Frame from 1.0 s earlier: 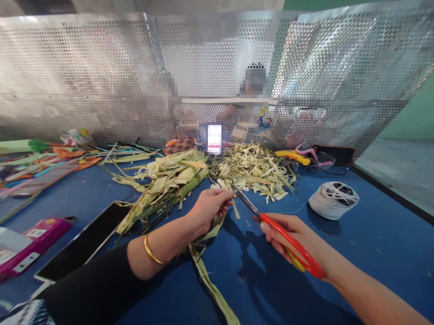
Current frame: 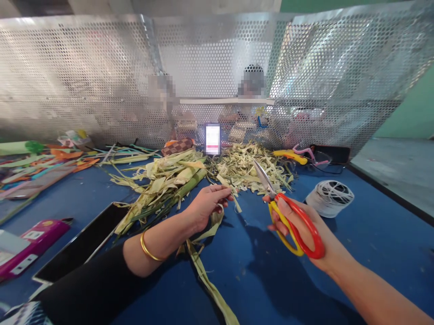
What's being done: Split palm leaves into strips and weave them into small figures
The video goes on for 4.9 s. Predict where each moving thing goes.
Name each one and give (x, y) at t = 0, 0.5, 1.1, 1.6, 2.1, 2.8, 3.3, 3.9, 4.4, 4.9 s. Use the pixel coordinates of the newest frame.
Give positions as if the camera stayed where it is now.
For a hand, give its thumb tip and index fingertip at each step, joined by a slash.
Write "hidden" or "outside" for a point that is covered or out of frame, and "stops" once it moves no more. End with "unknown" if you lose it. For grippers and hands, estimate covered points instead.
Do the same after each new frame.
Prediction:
red and yellow scissors: (283, 208) (284, 220) (283, 224) (281, 227) (281, 227) (285, 214) (280, 225) (279, 220) stops
small woven leaf figure: (233, 194) (233, 192) (230, 194) (232, 195) (232, 195) (236, 192) (222, 179) (226, 185) stops
left hand: (236, 190)/(232, 196) (236, 191)/(231, 199) (236, 193)/(231, 202) (236, 198)/(233, 207) (236, 198)/(234, 207) (234, 189)/(232, 192) (220, 175)/(220, 174) (226, 180)/(227, 182) (227, 181)/(228, 182) (227, 180)/(225, 183)
right hand: (275, 201)/(264, 202) (266, 226)/(260, 214) (266, 232)/(258, 215) (266, 237)/(259, 221) (262, 233)/(265, 236) (274, 218)/(265, 199) (267, 229)/(260, 208) (268, 224)/(262, 203) stops

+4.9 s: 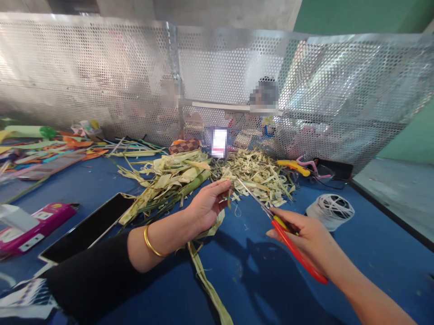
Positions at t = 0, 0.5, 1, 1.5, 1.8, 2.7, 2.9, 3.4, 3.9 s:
red and yellow scissors: (279, 226) (276, 223) (270, 239) (280, 259) stops
small woven leaf figure: (231, 190) (234, 191) (234, 193) (247, 217) (249, 216) (257, 222) (258, 222) (253, 230) (263, 210)
left hand: (232, 182)/(230, 185) (232, 183)/(229, 185) (235, 186)/(232, 188) (254, 209)/(247, 211) (251, 210)/(246, 213) (255, 216)/(252, 224) (255, 217)/(252, 225) (258, 226)/(254, 227) (228, 184)/(227, 189)
right hand: (267, 229)/(263, 211) (272, 227)/(270, 211) (269, 238)/(267, 231) (246, 226)/(246, 231) (265, 215)/(256, 215) (272, 209)/(263, 210) (273, 209)/(265, 211) (258, 221)/(256, 227) (277, 212)/(271, 218)

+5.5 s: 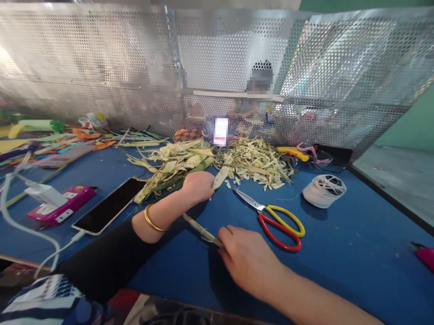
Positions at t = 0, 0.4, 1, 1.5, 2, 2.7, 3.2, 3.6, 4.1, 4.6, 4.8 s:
long pale palm leaf: (209, 237) (260, 173) (253, 183) (236, 173) (239, 174) (256, 182) (251, 180) (254, 176) (258, 172) (261, 186) (261, 184)
left hand: (212, 190)/(211, 192) (227, 169)/(228, 168) (260, 180)/(250, 185) (231, 165)/(231, 169) (239, 165)/(235, 170) (256, 178)/(252, 184) (251, 175)/(248, 177) (236, 164)/(237, 168) (232, 162)/(233, 163) (257, 188)/(259, 186) (262, 191)/(259, 195)
right hand: (225, 251)/(221, 250) (263, 187)/(266, 192) (250, 194)/(255, 197) (263, 186)/(267, 196) (284, 174)/(287, 171) (261, 189)/(263, 199) (255, 193)/(263, 200) (266, 185)/(267, 189) (280, 177)/(280, 177) (267, 186)/(265, 188) (269, 182)/(267, 183)

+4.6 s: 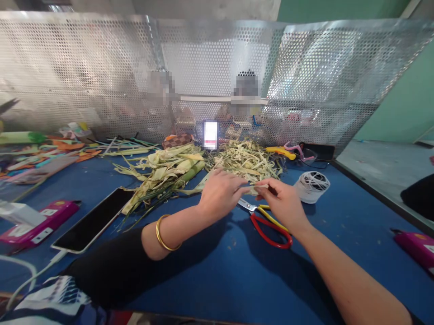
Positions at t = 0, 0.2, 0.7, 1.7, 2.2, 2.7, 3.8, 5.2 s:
red and yellow scissors: (260, 216) (260, 216) (260, 216) (260, 216) (260, 216) (260, 216) (268, 190) (268, 204)
long pale palm leaf: (250, 188) (249, 186) (234, 216) (222, 194) (218, 190) (214, 186) (215, 176) (222, 193)
thin palm leaf sliver: hidden hidden hidden (259, 197) (276, 188) (304, 150) hidden hidden
left hand: (247, 190)/(249, 188) (251, 193)/(248, 197) (252, 191)/(244, 196) (228, 178)/(225, 186) unknown
right hand: (256, 187)/(254, 189) (257, 183)/(256, 184) (248, 192)/(256, 201) (256, 210)/(263, 217) (320, 180)/(319, 190) (327, 154)/(326, 162) (266, 205)/(264, 187) (265, 207)/(260, 195)

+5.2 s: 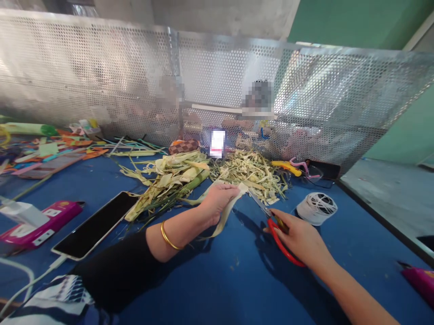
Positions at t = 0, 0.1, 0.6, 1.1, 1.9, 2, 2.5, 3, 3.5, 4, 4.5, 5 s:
red and yellow scissors: (275, 224) (274, 227) (274, 236) stops
long pale palm leaf: (229, 208) (230, 210) (246, 220) (254, 236) (253, 231) (253, 230) (252, 224) (254, 221) (255, 221) (254, 223) (250, 224) (250, 223)
left hand: (244, 192)/(244, 194) (243, 190)/(243, 190) (250, 195)/(250, 195) (255, 201)/(252, 202) (259, 204)/(251, 207) (262, 208)/(249, 210) (251, 206)/(251, 208) (251, 203)/(251, 208) (256, 204)/(252, 208) (252, 207)/(250, 210) (246, 209)/(243, 214) (246, 207)/(243, 212)
right hand: (271, 226)/(266, 212) (273, 229)/(267, 214) (256, 197)/(254, 193) (249, 204)/(255, 208) (249, 204)/(254, 209) (249, 204)/(256, 210) (251, 205)/(256, 209) (253, 203)/(254, 207) (251, 202)/(254, 208) (252, 205)/(252, 210) (253, 209)/(255, 215) (252, 206)/(251, 211)

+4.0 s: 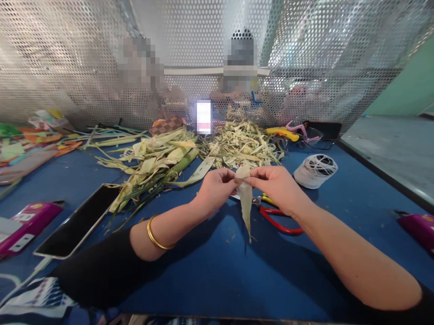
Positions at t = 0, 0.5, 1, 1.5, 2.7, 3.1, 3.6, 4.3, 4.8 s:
long pale palm leaf: (245, 197) (242, 199) (242, 198) (241, 192) (260, 191) (253, 203) (371, 197) (250, 200) (240, 197)
narrow palm leaf strip: hidden hidden hidden hidden (213, 175) (233, 176) (201, 158) hidden hidden
left hand: (243, 181)/(240, 184) (237, 184)/(234, 189) (237, 182)/(234, 188) (239, 178)/(237, 183) (218, 162)/(219, 158) (252, 182)/(245, 190) (216, 160)/(212, 164) (249, 176)/(247, 190) (243, 186)/(244, 192)
right hand: (241, 179)/(243, 184) (244, 183)/(246, 189) (244, 180)/(243, 185) (241, 176)/(245, 184) (267, 161)/(266, 166) (244, 178)/(246, 180) (351, 131)/(348, 148) (245, 175)/(251, 181) (243, 180)/(249, 187)

